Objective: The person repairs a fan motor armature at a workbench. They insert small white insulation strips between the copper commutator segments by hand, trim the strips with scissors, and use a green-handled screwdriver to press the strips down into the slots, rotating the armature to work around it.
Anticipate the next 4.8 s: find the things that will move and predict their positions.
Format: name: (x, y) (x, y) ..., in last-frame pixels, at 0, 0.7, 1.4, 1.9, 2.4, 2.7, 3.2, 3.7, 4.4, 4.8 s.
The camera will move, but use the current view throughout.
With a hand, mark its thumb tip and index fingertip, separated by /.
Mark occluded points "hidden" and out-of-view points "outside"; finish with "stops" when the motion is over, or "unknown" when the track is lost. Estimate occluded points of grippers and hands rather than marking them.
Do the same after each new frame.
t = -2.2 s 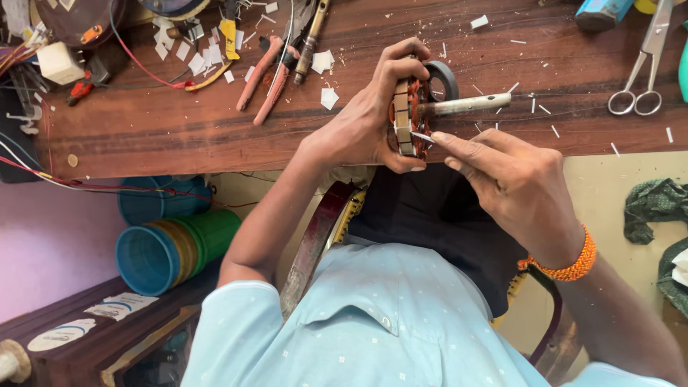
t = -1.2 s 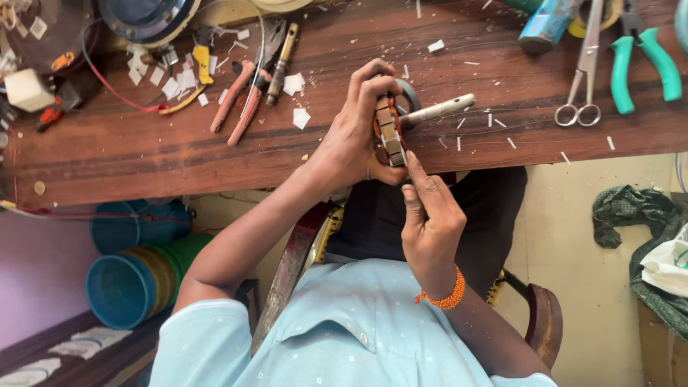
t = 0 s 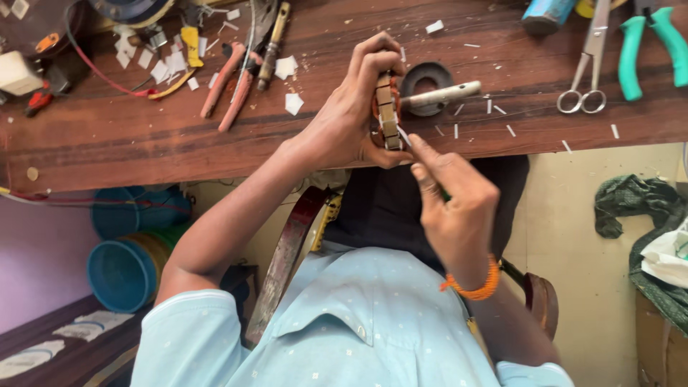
fan motor armature with copper coils and shaft: (389, 110) (396, 102) (391, 95) (393, 107) (396, 101) (397, 102) (399, 93) (396, 103) (414, 105) (408, 98)
green-handled screwdriver: (428, 172) (430, 159) (448, 148) (426, 162) (438, 160) (461, 149) (445, 133) (427, 159) (450, 159) (437, 166)
left hand: (405, 153)/(398, 65) (422, 148)/(404, 52) (405, 148)/(407, 50) (417, 147)/(395, 58) (415, 145)/(399, 55) (408, 151)/(413, 53) (402, 150)/(410, 48) (413, 139)/(399, 55) (424, 154)/(425, 59) (425, 147)/(420, 49)
right hand: (415, 163)/(413, 134) (426, 157)/(426, 127) (424, 140)/(420, 107) (417, 161)/(420, 126) (428, 152)/(426, 119) (439, 148)/(436, 116) (438, 141)/(431, 109) (421, 161)/(424, 124) (463, 163)/(455, 134) (428, 169)/(438, 134)

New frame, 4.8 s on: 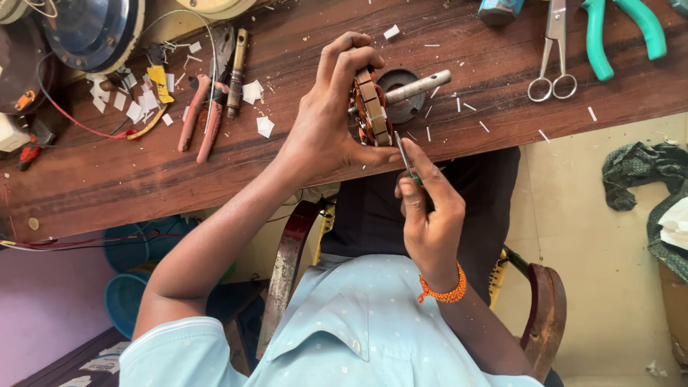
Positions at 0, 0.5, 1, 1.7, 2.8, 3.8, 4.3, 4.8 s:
fan motor armature with copper coils and shaft: (373, 108) (373, 110) (374, 110) (396, 120) (348, 95) (379, 88) (398, 94) (387, 90)
green-handled screwdriver: (412, 172) (401, 168) (401, 171) (432, 200) (468, 69) (441, 106) stops
dark metal ring: (400, 96) (400, 96) (400, 96) (400, 96) (400, 96) (412, 118) (371, 72) (371, 72)
left hand: (398, 153)/(376, 57) (393, 152)/(375, 61) (395, 151)/(379, 61) (382, 170)/(417, 82) (348, 125)/(335, 96) (368, 113)/(362, 78) (398, 118)/(397, 84) (381, 118)/(385, 82)
right hand: (402, 176)/(408, 140) (392, 173)/(399, 137) (390, 177)/(398, 138) (428, 196)/(427, 163) (466, 66)/(469, 54) (425, 125)/(435, 99) (459, 106)/(460, 101) (451, 127)/(445, 115)

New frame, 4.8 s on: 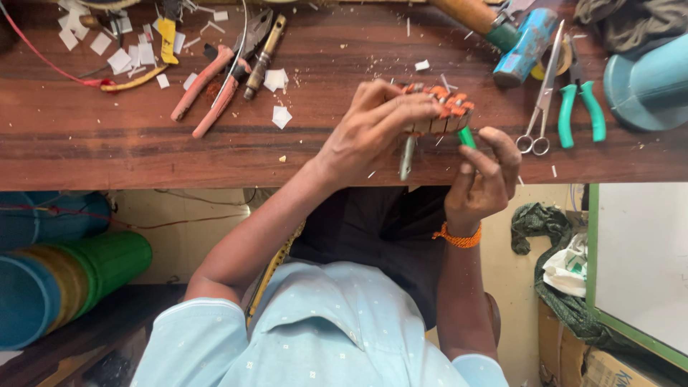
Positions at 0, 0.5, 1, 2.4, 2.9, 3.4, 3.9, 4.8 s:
steel scissors: (544, 98) (544, 98) (544, 98) (551, 94) (556, 105) (542, 153) (450, 228) (387, 242)
small white insulation paper piece: (282, 116) (282, 116) (282, 116) (282, 116) (256, 146) (250, 178) (375, 198) (368, 199)
left hand: (412, 135)/(435, 105) (401, 135)/(424, 108) (420, 136)/(442, 104) (300, 138)/(280, 100) (269, 186)/(245, 149) (253, 183)/(248, 165) (367, 195)/(370, 188) (365, 191)/(367, 193)
right hand: (468, 156)/(465, 145) (443, 153)/(446, 139) (444, 149)/(436, 134) (531, 145)/(545, 139) (550, 143)/(561, 129) (534, 195)/(569, 169) (414, 256)/(416, 233) (383, 290)/(379, 275)

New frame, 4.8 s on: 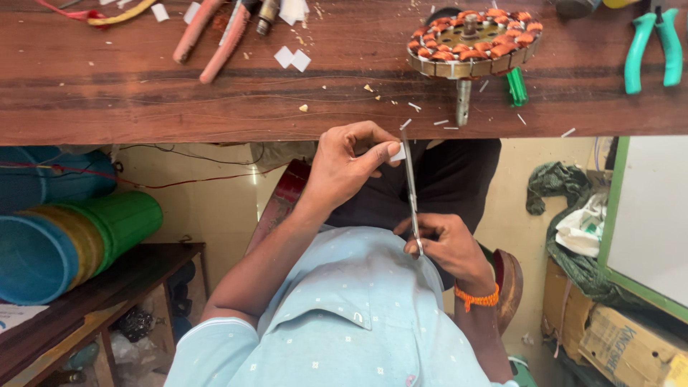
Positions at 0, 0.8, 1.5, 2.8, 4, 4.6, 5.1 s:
steel scissors: (413, 199) (405, 190) (511, 205) (611, 61) stops
small white insulation paper piece: (397, 152) (391, 145) (373, 124) (430, 182) (450, 165) (423, 169) (426, 175)
left hand: (395, 143)/(396, 146) (386, 141)/(390, 133) (372, 125)/(370, 122) (421, 178)/(421, 166) (438, 166)/(448, 156) (410, 160)/(414, 158) (419, 169)/(411, 169)
right hand: (406, 249)/(401, 233) (394, 247)/(384, 209) (504, 219)/(495, 191) (425, 176)/(435, 173) (451, 159)/(459, 151) (422, 167)/(432, 163) (426, 172)/(432, 168)

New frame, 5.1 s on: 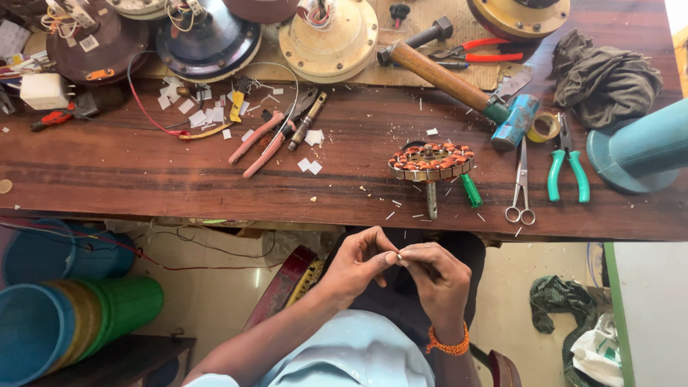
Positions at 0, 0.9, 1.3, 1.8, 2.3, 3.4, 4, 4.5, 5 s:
fan motor armature with copper coils and shaft: (431, 162) (431, 162) (431, 162) (431, 162) (443, 159) (440, 146) (444, 147) stops
small white insulation paper piece: (399, 256) (399, 272) (400, 280) (424, 273) (529, 296) (455, 169) (470, 141) (463, 146) (465, 150)
left hand: (397, 254)/(392, 255) (401, 269)/(397, 259) (395, 288)/(394, 275) (410, 268)/(409, 241) (444, 174)/(453, 127) (445, 156)/(457, 120) (450, 154)/(461, 128) (449, 156)/(462, 130) (453, 159)/(465, 132)
right hand: (403, 257)/(406, 254) (406, 264)/(412, 255) (405, 276)/(404, 278) (429, 273)/(425, 273) (528, 302)/(532, 298) (457, 168)/(468, 169) (474, 141)/(484, 140) (469, 149)/(474, 143) (476, 154)/(475, 142)

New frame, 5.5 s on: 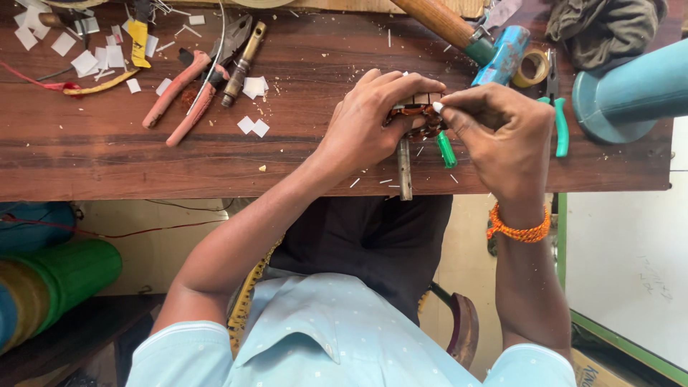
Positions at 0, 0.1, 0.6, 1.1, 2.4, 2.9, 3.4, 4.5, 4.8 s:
fan motor armature with copper coils and shaft: (412, 115) (411, 114) (409, 111) (424, 116) (434, 144) (443, 143) (436, 134) (406, 127) (405, 135)
green-handled screwdriver: (445, 147) (445, 147) (445, 147) (445, 147) (445, 147) (445, 147) (445, 147) (437, 121) (442, 136)
small white insulation paper piece: (437, 106) (437, 105) (432, 107) (439, 114) (465, 117) hidden hidden (423, 129) (422, 137)
left hand: (423, 119)/(440, 88) (422, 119)/(438, 85) (421, 112)/(431, 71) (431, 118)/(435, 95) (460, 133)/(448, 120) (464, 118)/(463, 110) (444, 129)/(442, 117) (420, 142)/(408, 98) (420, 141)/(402, 116)
right hand: (448, 109)/(448, 99) (448, 108)/(448, 97) (442, 110)/(445, 96) (447, 120)/(451, 110) (473, 125)/(465, 116) (480, 115)/(470, 108) (474, 135)/(463, 122) (419, 133)/(440, 97) (418, 138)/(434, 104)

